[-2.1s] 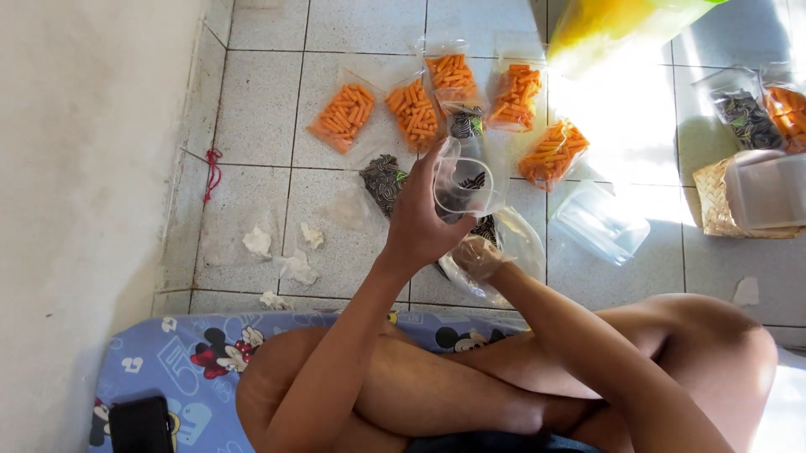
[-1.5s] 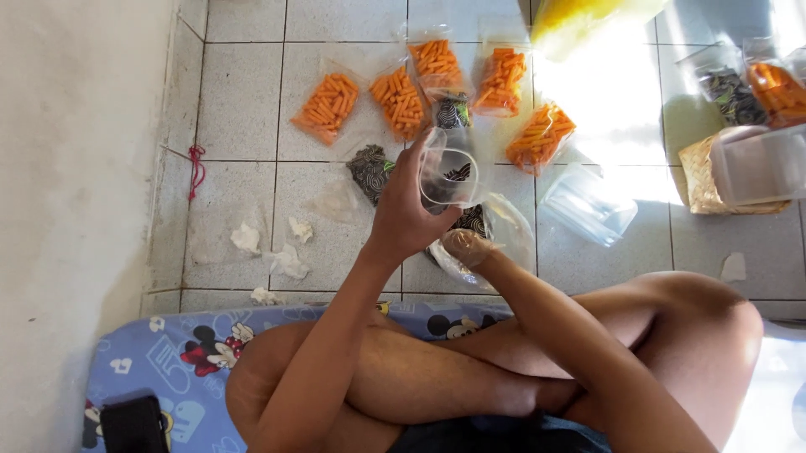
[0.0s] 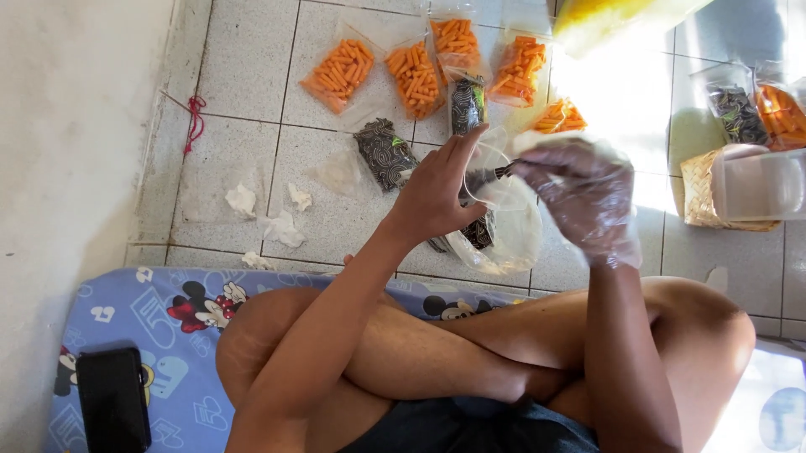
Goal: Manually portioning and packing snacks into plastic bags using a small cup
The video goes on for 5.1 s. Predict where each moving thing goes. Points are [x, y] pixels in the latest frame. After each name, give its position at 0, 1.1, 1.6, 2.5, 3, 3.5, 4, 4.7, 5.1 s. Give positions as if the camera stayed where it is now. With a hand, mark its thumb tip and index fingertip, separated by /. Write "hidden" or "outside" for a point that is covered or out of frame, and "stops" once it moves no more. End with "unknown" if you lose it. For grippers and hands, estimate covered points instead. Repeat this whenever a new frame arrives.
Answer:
clear zip pouch of dark swirl snacks: [485, 180] [440, 129] [434, 121] [487, 143] [506, 151] [494, 137] [475, 118] [485, 135] [469, 134]
left hand: [482, 203]/[487, 125] [462, 156]/[407, 93] [458, 152]/[400, 95] [481, 205]/[460, 139] [496, 187]/[481, 134] [498, 180]/[473, 120] [481, 152]/[461, 98] [495, 205]/[469, 117] [500, 207]/[487, 144]
right hand: [512, 164]/[526, 151] [501, 213]/[503, 218] [460, 219]/[464, 194] [463, 209]/[475, 165] [466, 194]/[487, 151] [467, 180]/[492, 142] [497, 155]/[494, 128] [530, 134]/[524, 136] [514, 138]/[513, 137]

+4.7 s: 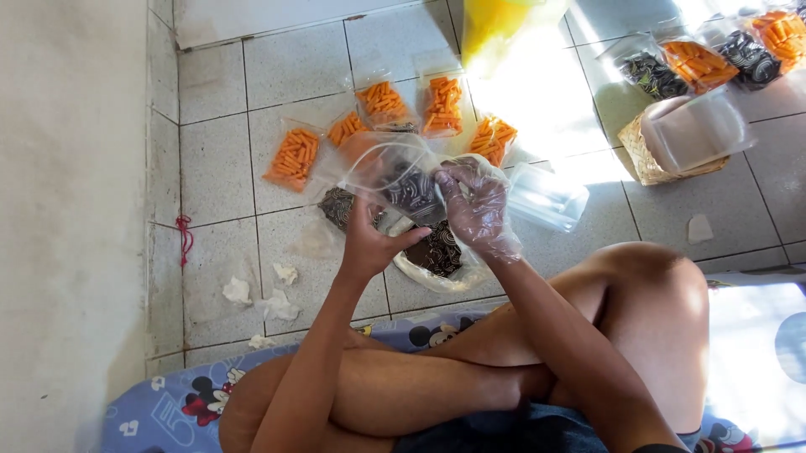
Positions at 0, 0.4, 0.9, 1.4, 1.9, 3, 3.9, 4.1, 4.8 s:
clear zip pouch of dark swirl snacks: [398, 180] [385, 183] [332, 167] [345, 172] [351, 164] [368, 163] [424, 197] stops
handful of dark swirl snacks: hidden hidden hidden hidden hidden hidden [467, 174] [453, 187] hidden
left hand: [427, 234]/[381, 170] [431, 234]/[403, 186] [384, 195]/[342, 166] [390, 202]/[350, 174] [395, 206]/[369, 182] [391, 201]/[357, 173] [404, 229]/[397, 185] stops
right hand: [434, 168]/[432, 169] [423, 175]/[422, 174] [420, 219]/[423, 231] [423, 250]/[429, 251] [435, 250]/[431, 248] [448, 262]/[444, 258] [463, 180]/[469, 168] [454, 191]/[458, 182] [447, 181]/[458, 181]

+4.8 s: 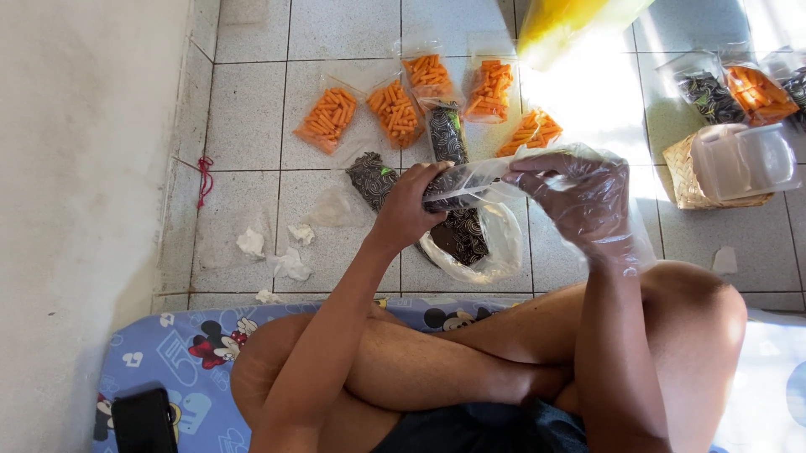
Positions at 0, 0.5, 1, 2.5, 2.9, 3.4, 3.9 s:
clear zip pouch of dark swirl snacks: [466, 184] [411, 131] [386, 126] [407, 126] [411, 127] [424, 125] [455, 145]
left hand: [442, 212]/[449, 163] [446, 182]/[421, 153] [429, 172]/[398, 148] [442, 175]/[408, 142] [441, 179]/[407, 145] [446, 180]/[415, 144] [448, 192]/[428, 146]
right hand: [511, 163]/[520, 166] [519, 158]/[526, 159] [462, 241]/[466, 241] [458, 246]/[464, 234] [459, 252]/[450, 238] [466, 245]/[461, 236] [482, 236]/[483, 231]

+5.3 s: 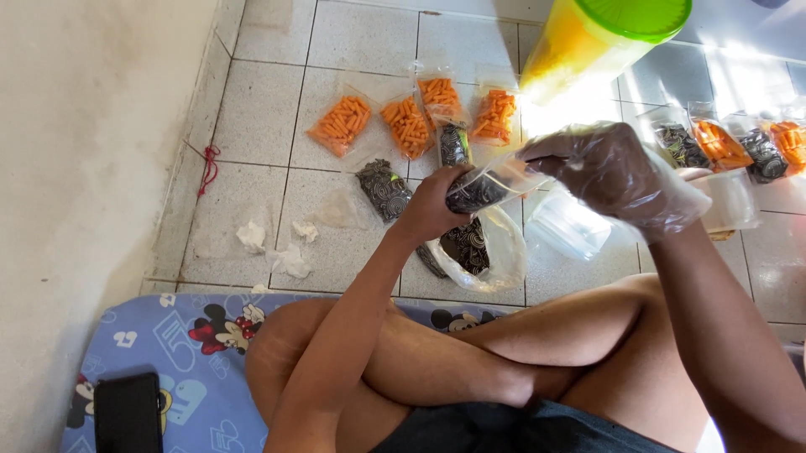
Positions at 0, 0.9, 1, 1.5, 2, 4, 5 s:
clear zip pouch of dark swirl snacks: [491, 185] [481, 169] [464, 156] [453, 143] [482, 145] [489, 146] [491, 148]
left hand: [470, 216]/[472, 165] [475, 206]/[464, 163] [469, 198]/[456, 159] [467, 184]/[445, 151] [477, 184]/[463, 143] [473, 181]/[462, 131] [472, 184]/[464, 136]
right hand: [534, 161]/[520, 153] [559, 141]/[559, 141] [546, 163]/[542, 161] [465, 244]/[461, 245] [446, 256]/[438, 243] [454, 233]/[461, 243] [454, 224]/[452, 219]

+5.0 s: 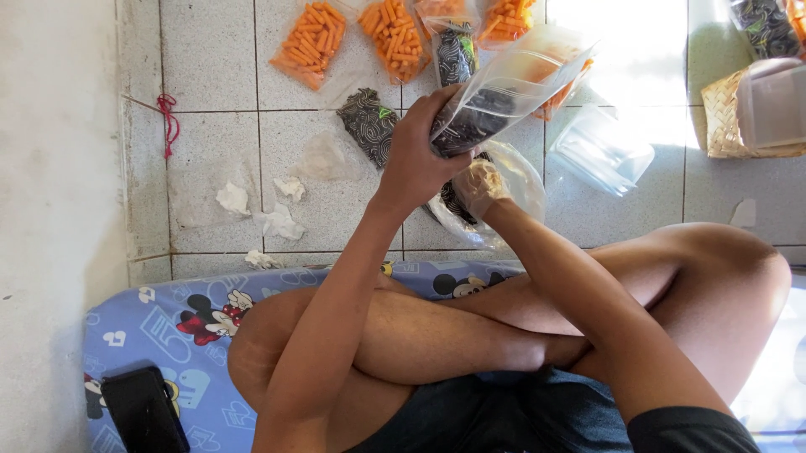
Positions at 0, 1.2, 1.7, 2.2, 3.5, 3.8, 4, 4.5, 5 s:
clear zip pouch of dark swirl snacks: [500, 98] [496, 108] [474, 130] [489, 158] [392, 80] [379, 86] [383, 90] [391, 100] [420, 106]
handful of dark swirl snacks: hidden hidden [555, 158] [574, 144] hidden hidden hidden hidden hidden
left hand: [475, 150]/[461, 84] [461, 156]/[460, 87] [458, 182]/[448, 122] [460, 191]/[476, 138] [454, 119]/[402, 84] [442, 107]/[390, 76] [440, 104]/[390, 79] [445, 109]/[401, 85] [461, 115]/[414, 89]
right hand: [460, 177]/[457, 171] [463, 202]/[449, 196] [548, 166]/[552, 153] [583, 175]/[608, 162] [496, 188]/[489, 195] [502, 188]/[497, 181] [504, 192]/[487, 189] [495, 175]/[488, 160] [499, 199]/[499, 186]

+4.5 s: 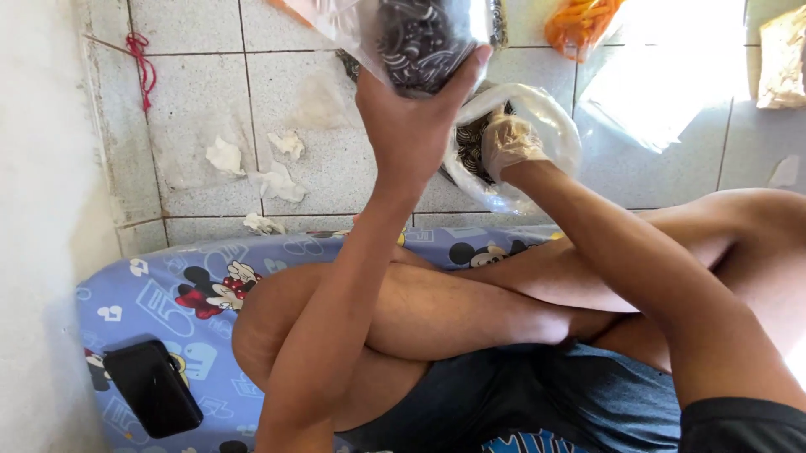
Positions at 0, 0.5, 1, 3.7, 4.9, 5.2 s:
clear zip pouch of dark swirl snacks: [413, 38] [448, 46] [435, 40] [501, 34] [484, 95] [487, 94]
handful of dark swirl snacks: hidden hidden hidden [504, 133] [643, 64] [615, 55]
left hand: [485, 51]/[425, 17] [503, 57]/[442, 23] [507, 57]/[457, 37] [490, 109]/[461, 26] [454, 153]/[457, 81] [459, 156]/[459, 83]
right hand: [518, 129]/[512, 111] [517, 155]/[518, 139] [506, 110]/[492, 86] [497, 147]/[493, 131] [647, 68]/[657, 28] [611, 62]/[628, 28]

